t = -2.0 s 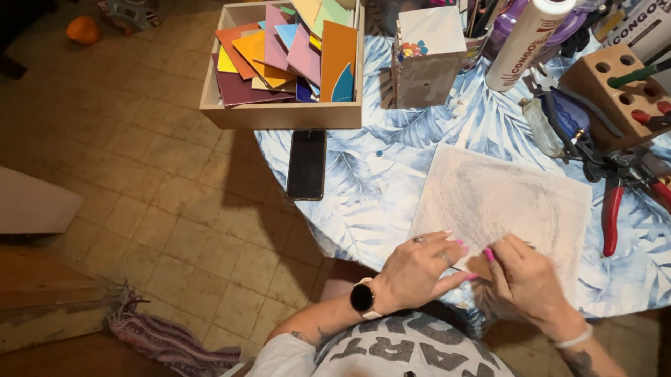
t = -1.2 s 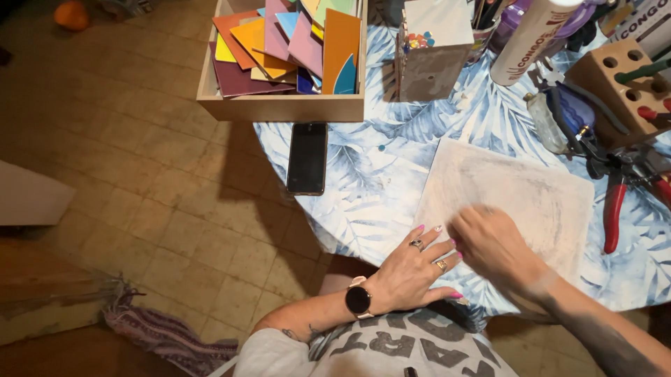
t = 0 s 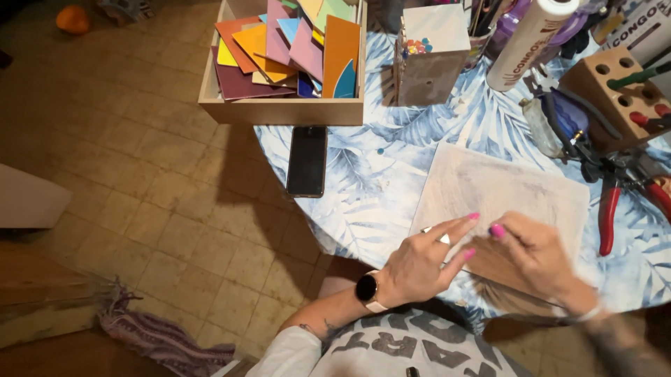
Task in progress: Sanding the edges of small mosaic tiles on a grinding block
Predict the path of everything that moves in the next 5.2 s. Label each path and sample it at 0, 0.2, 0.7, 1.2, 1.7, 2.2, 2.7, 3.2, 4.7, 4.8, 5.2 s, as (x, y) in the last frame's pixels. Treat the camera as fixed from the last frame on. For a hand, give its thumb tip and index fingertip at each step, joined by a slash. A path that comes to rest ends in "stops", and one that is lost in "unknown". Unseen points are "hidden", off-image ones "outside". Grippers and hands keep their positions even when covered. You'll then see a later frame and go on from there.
small round teal mosaic tile: hidden (474, 237) (477, 244) (477, 248) (477, 251) (473, 234) (470, 217) (466, 198) hidden hidden (465, 216)
left hand: (474, 253)/(478, 215) (466, 245)/(480, 226) (472, 250)/(482, 232) (469, 264)/(478, 243) (470, 266)/(472, 239) (449, 299)/(452, 257) (457, 305)/(455, 254) (467, 212)/(473, 184) (450, 284)/(455, 241) (460, 255)/(456, 211) (467, 225)/(472, 208)
right hand: (496, 231)/(493, 245) (483, 233)/(470, 246) (483, 241)/(472, 252) (475, 254)/(468, 262) (481, 252)/(468, 256) (453, 226)/(458, 233) (519, 270)/(528, 267) (473, 195)/(458, 208) (524, 243)/(537, 240) (494, 213)/(492, 227) (471, 212)/(459, 229)

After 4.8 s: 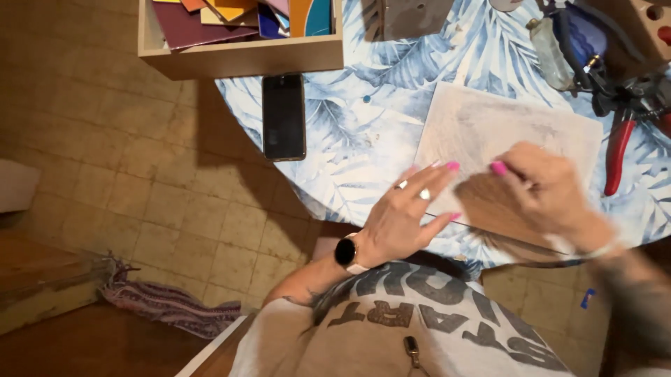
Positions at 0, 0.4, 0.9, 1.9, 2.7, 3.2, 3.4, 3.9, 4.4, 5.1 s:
small round teal mosaic tile: hidden (464, 171) (462, 178) (460, 177) (460, 181) (457, 188) (459, 182) hidden hidden (471, 173)
left hand: (460, 216)/(456, 168) (467, 182)/(473, 162) (465, 186)/(471, 170) (458, 184)/(473, 164) (462, 191)/(464, 173) (461, 197)/(467, 179) (441, 214)/(442, 189) (432, 254)/(436, 213) (446, 232)/(446, 187) (475, 184)/(485, 164)
right hand: (496, 164)/(493, 179) (472, 166)/(457, 185) (469, 168)/(456, 189) (476, 171)/(454, 197) (471, 176)/(453, 191) (461, 182)/(448, 197) (464, 179)/(455, 198) (423, 154)/(432, 160) (504, 204)/(500, 189) (478, 167)/(460, 187)

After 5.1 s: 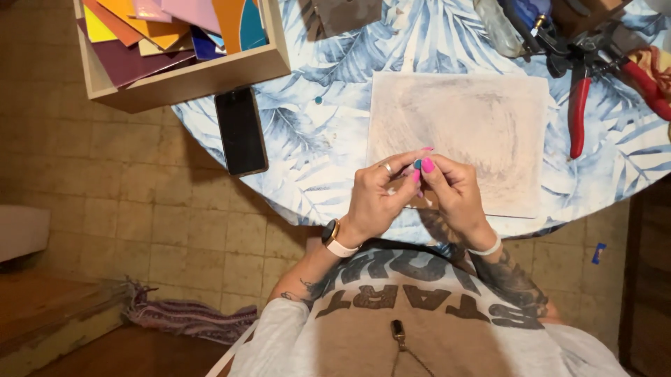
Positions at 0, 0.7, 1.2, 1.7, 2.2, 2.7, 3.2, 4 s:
small round teal mosaic tile: (417, 164) (418, 173) (413, 178) (408, 182) (403, 186) (407, 182) (407, 185) (413, 189)
left hand: (421, 175)/(428, 154) (417, 184)/(423, 162) (403, 248)/(404, 202) (405, 254)/(405, 201) (402, 194)/(414, 163) (402, 196)/(414, 166) (406, 201)/(414, 171) (414, 203)/(415, 181)
right hand: (424, 157)/(412, 179) (427, 160)/(409, 185) (386, 109)/(397, 111) (550, 177)/(524, 159) (409, 175)/(401, 189) (413, 179)/(405, 198) (420, 190)/(405, 200) (417, 179)/(414, 200)

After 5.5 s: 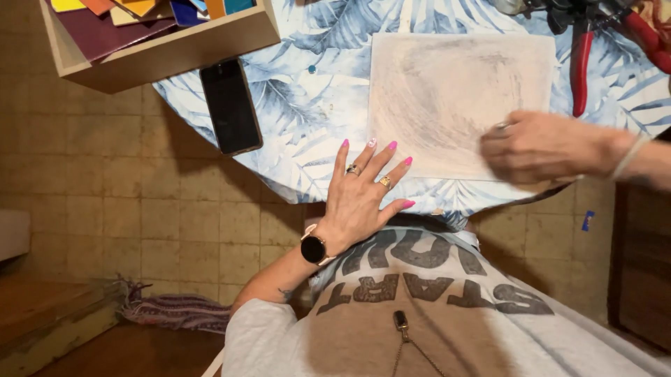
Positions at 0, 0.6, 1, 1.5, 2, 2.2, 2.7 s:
left hand: (411, 202)/(409, 162) (423, 165)/(426, 144) (421, 163)/(425, 145) (429, 198)/(420, 152) (427, 202)/(420, 154) (432, 201)/(421, 152) (420, 120)/(435, 118)
right hand: (509, 163)/(516, 169) (430, 150)/(430, 166) (429, 148)/(434, 166) (467, 159)/(471, 158) (422, 136)/(432, 130) (547, 144)/(544, 146) (425, 133)/(416, 153)

